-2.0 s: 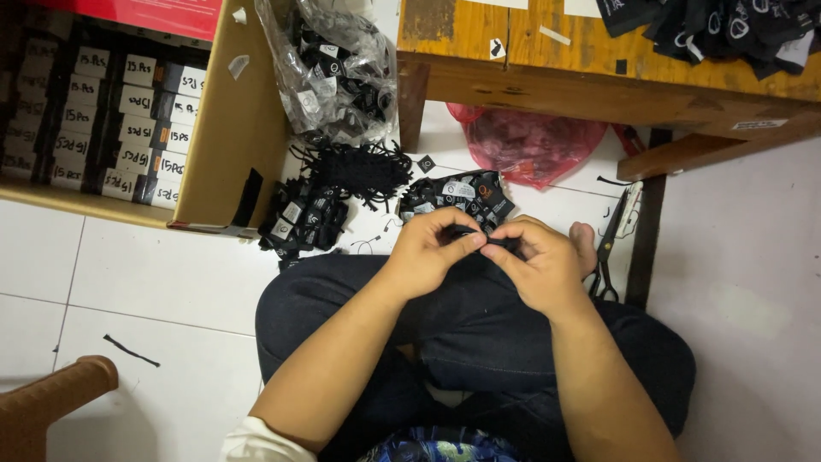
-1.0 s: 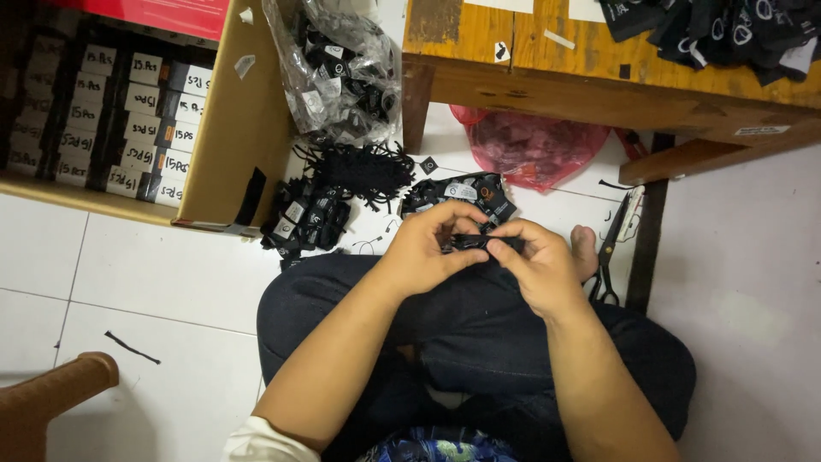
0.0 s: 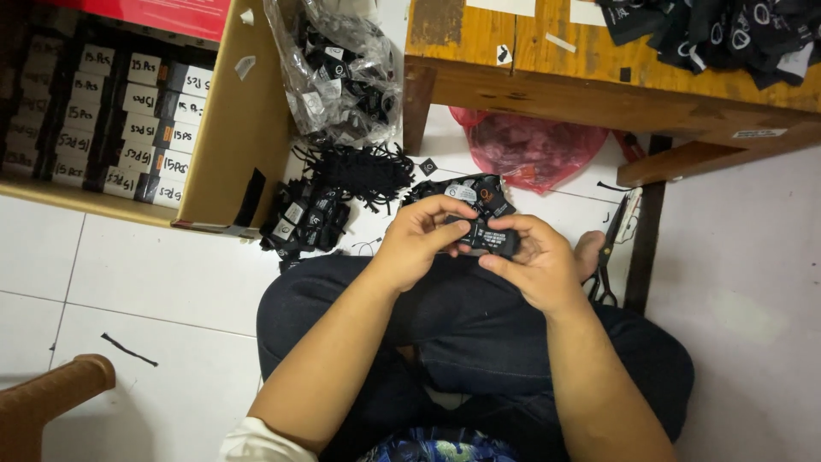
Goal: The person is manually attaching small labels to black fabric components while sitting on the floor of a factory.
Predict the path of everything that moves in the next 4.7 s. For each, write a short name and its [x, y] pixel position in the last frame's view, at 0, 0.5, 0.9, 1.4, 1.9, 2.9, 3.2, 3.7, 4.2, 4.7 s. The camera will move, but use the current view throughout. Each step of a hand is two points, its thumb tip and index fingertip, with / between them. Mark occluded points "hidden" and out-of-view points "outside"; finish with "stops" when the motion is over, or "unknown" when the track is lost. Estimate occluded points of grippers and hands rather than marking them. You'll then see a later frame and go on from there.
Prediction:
bundle of black printed labels: [485, 237] [475, 228] [470, 233] [470, 237] [469, 238] [465, 238] [442, 254] [406, 226] [417, 209] hidden
left hand: [465, 226]/[471, 213] [472, 236]/[469, 210] [479, 250]/[473, 212] [473, 255]/[473, 231] [474, 254]/[474, 232] [451, 250]/[459, 227] [415, 276]/[424, 250] [384, 242]/[390, 225] [392, 225]/[392, 209] [430, 235]/[432, 197]
right hand: [474, 261]/[488, 221] [487, 248]/[491, 221] [476, 247]/[485, 230] [487, 239]/[487, 229] [482, 246]/[484, 222] [490, 237]/[493, 220] [471, 247]/[471, 235] [442, 231]/[426, 222] [454, 212]/[430, 187] [560, 239]/[554, 226]

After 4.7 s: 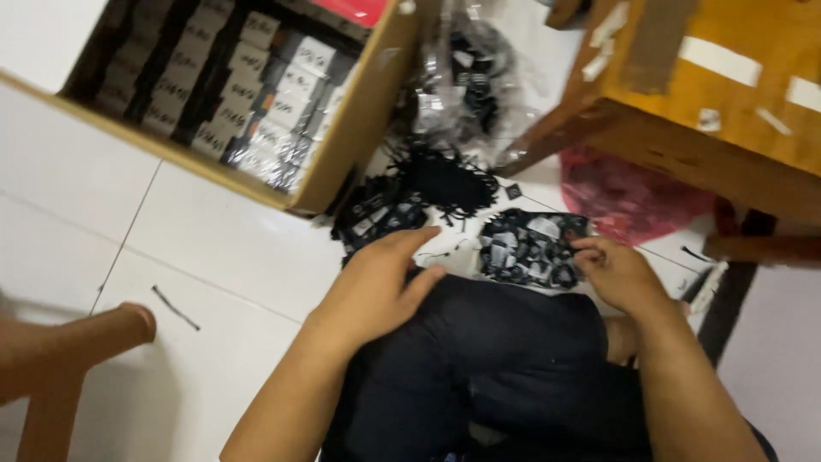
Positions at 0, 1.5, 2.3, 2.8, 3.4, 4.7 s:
left hand: [436, 268]/[440, 228] [441, 205]/[437, 206] [446, 214]/[440, 203] [445, 210]/[444, 203] [447, 205]/[449, 203] [446, 192]/[453, 174]
right hand: [577, 263]/[571, 249] [504, 241]/[502, 226] [480, 248]/[471, 216] [481, 238]/[483, 232] [490, 231]/[489, 222] [460, 457]/outside

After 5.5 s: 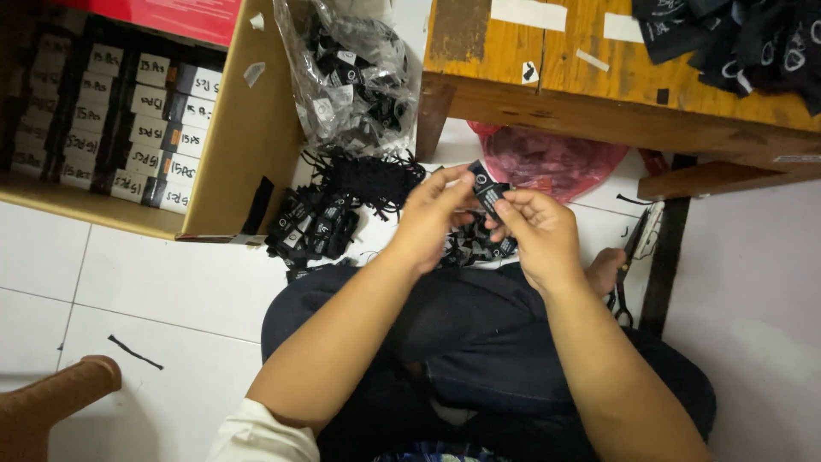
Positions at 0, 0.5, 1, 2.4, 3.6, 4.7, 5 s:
stack of black printed labels: [488, 191] [453, 195] [439, 191] [488, 196] [480, 191] [477, 196] [462, 182]
left hand: [469, 176]/[473, 169] [465, 187]/[465, 167] [444, 185]/[444, 162] [483, 213]/[484, 189] [479, 196]/[482, 188] [475, 194]/[474, 185] [461, 182]/[453, 157]
right hand: [500, 203]/[502, 196] [469, 214]/[474, 216] [469, 240]/[473, 212] [506, 199]/[510, 192] [506, 196]/[513, 182] [489, 198]/[495, 188] [491, 214]/[497, 197]

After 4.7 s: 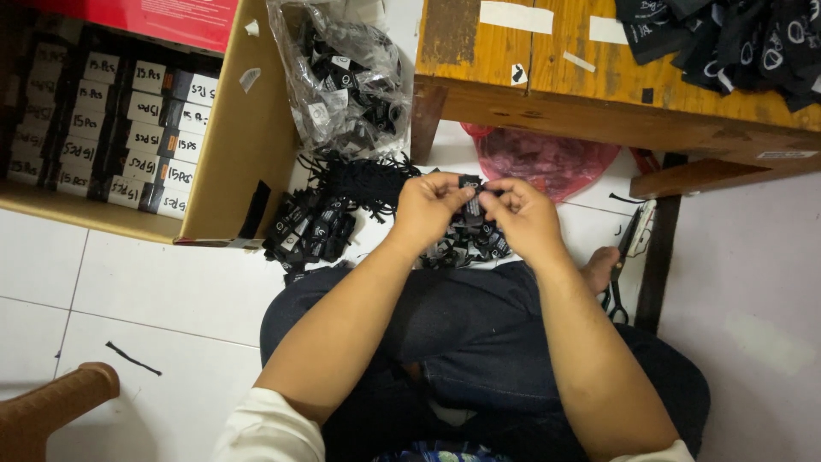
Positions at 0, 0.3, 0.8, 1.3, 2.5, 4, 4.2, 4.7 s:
stack of black printed labels: [471, 196] [456, 182] [454, 180] [470, 190] [475, 198] [467, 183] [474, 188] [483, 195]
left hand: [469, 194]/[467, 185] [455, 182]/[447, 158] [456, 184]/[446, 154] [466, 199]/[461, 191] [475, 214]/[470, 196] [463, 194]/[457, 171] [469, 200]/[463, 188] [469, 205]/[477, 195]
right hand: [483, 198]/[488, 188] [485, 213]/[491, 197] [461, 227]/[468, 220] [482, 195]/[495, 197] [486, 193]/[501, 177] [489, 202]/[499, 185] [490, 198]/[505, 172] [487, 194]/[509, 172]

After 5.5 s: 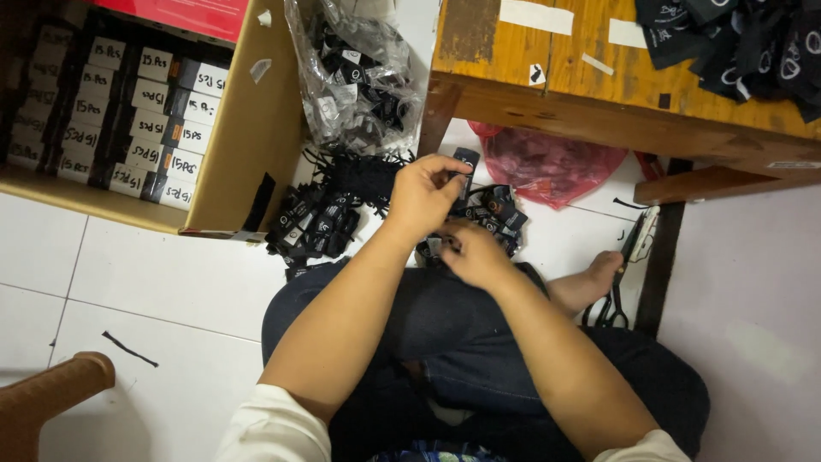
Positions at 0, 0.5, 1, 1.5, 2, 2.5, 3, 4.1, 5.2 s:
stack of black printed labels: [463, 175] [466, 174] [464, 172] [494, 191] [495, 194] [484, 184] [473, 174] [488, 189] [468, 169]
left hand: [461, 183]/[469, 172] [461, 186]/[471, 175] [461, 184]/[469, 172] [490, 208]/[488, 187] [479, 206]/[493, 191] [473, 204]/[480, 177] [474, 200]/[475, 163] [480, 211]/[492, 174] [472, 187]/[471, 177]
right hand: [440, 250]/[437, 235] [439, 244]/[443, 231] [485, 215]/[491, 193] [498, 195]/[534, 153] [494, 195]/[541, 150] [480, 217]/[517, 152] [499, 238]/[488, 223] [500, 197]/[523, 192] [476, 230]/[468, 212]

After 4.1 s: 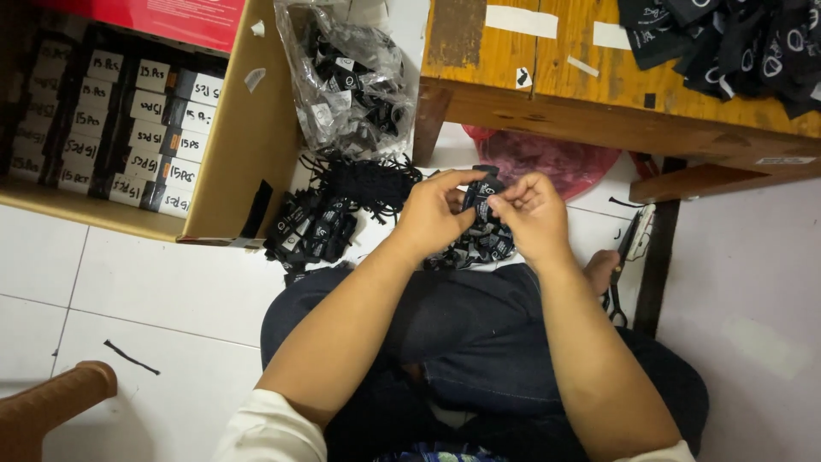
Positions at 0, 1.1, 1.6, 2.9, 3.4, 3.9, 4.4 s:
stack of black printed labels: [481, 191] [460, 172] [454, 173] [462, 176] [459, 172] [473, 186] [487, 193]
left hand: [473, 213]/[483, 176] [465, 189]/[464, 179] [457, 190]/[462, 169] [465, 192]/[466, 172] [457, 190]/[460, 168] [469, 206]/[476, 181] [480, 216]/[483, 174]
right hand: [493, 198]/[515, 193] [471, 232]/[463, 215] [469, 224]/[471, 217] [483, 232]/[483, 219] [471, 247]/[471, 240] [503, 213]/[519, 184] [491, 207]/[500, 180]

